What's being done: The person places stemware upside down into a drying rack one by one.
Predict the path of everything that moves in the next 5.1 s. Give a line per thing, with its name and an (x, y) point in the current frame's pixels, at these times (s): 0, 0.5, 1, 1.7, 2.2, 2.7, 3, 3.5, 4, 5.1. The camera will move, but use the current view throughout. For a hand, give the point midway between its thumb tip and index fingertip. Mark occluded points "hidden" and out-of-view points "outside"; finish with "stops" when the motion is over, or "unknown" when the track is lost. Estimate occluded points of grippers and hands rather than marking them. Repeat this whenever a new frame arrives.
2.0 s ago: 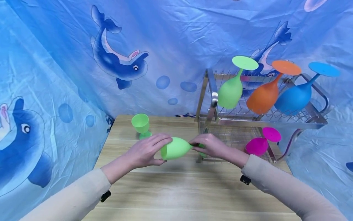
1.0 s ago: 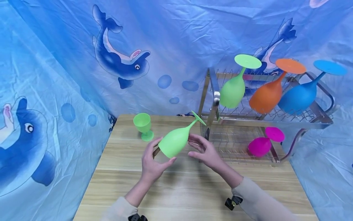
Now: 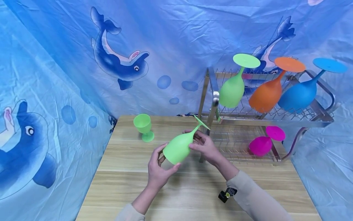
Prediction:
green plastic goblet: (180, 146) (181, 147) (182, 148) (215, 160) (238, 148) (238, 141) (237, 142) (238, 142) (239, 143) (236, 142)
left hand: (170, 155) (171, 156) (172, 156) (173, 158) (175, 159) (174, 158) (179, 145) (209, 105) (215, 101) (215, 101)
right hand: (183, 139) (183, 141) (183, 143) (215, 154) (238, 145) (239, 136) (238, 138) (239, 141) (240, 141) (237, 140)

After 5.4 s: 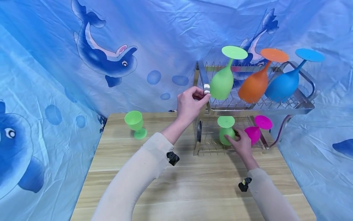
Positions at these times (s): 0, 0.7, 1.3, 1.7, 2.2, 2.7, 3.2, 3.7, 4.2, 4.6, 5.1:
left hand: (205, 95) (206, 95) (205, 95) (205, 94) (206, 95) (206, 95) (182, 94) (137, 108) (131, 117) stops
right hand: (227, 132) (235, 135) (236, 136) (235, 136) (235, 136) (240, 143) (231, 151) (211, 153) (201, 156) (197, 158) (191, 160)

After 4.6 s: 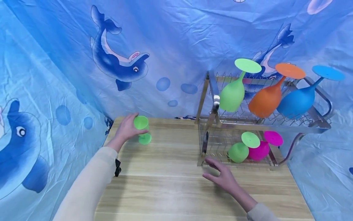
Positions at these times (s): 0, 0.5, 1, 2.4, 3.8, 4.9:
green plastic goblet: (142, 126) (142, 128) (147, 133) (153, 137) (165, 147) (158, 139)
left hand: (139, 122) (138, 123) (143, 129) (147, 133) (151, 149) (142, 145)
right hand: (202, 168) (196, 170) (185, 164) (163, 144) (174, 147) (176, 148)

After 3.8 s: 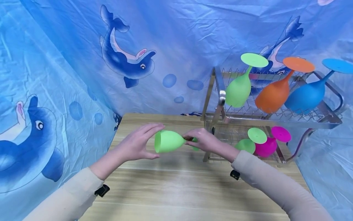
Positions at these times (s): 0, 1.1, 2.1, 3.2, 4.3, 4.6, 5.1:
green plastic goblet: (171, 141) (164, 134) (171, 137) (172, 138) (173, 136) stops
left hand: (158, 143) (150, 140) (159, 144) stops
right hand: (180, 143) (182, 143) (175, 134) (173, 134) (176, 129) (173, 128) (171, 129)

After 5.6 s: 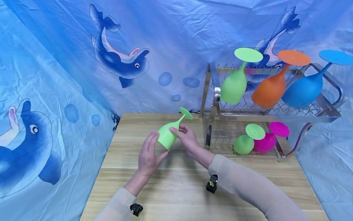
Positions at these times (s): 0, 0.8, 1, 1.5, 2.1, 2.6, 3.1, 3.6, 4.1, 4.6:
green plastic goblet: (169, 134) (176, 145) (181, 155) (200, 165) (224, 150) (227, 142) (226, 141) stops
left hand: (160, 143) (160, 144) (163, 136) (196, 109) (213, 98) stops
right hand: (170, 127) (177, 139) (182, 148) (202, 159) (228, 147) (230, 138) (228, 138) (227, 139) (224, 140) (222, 141)

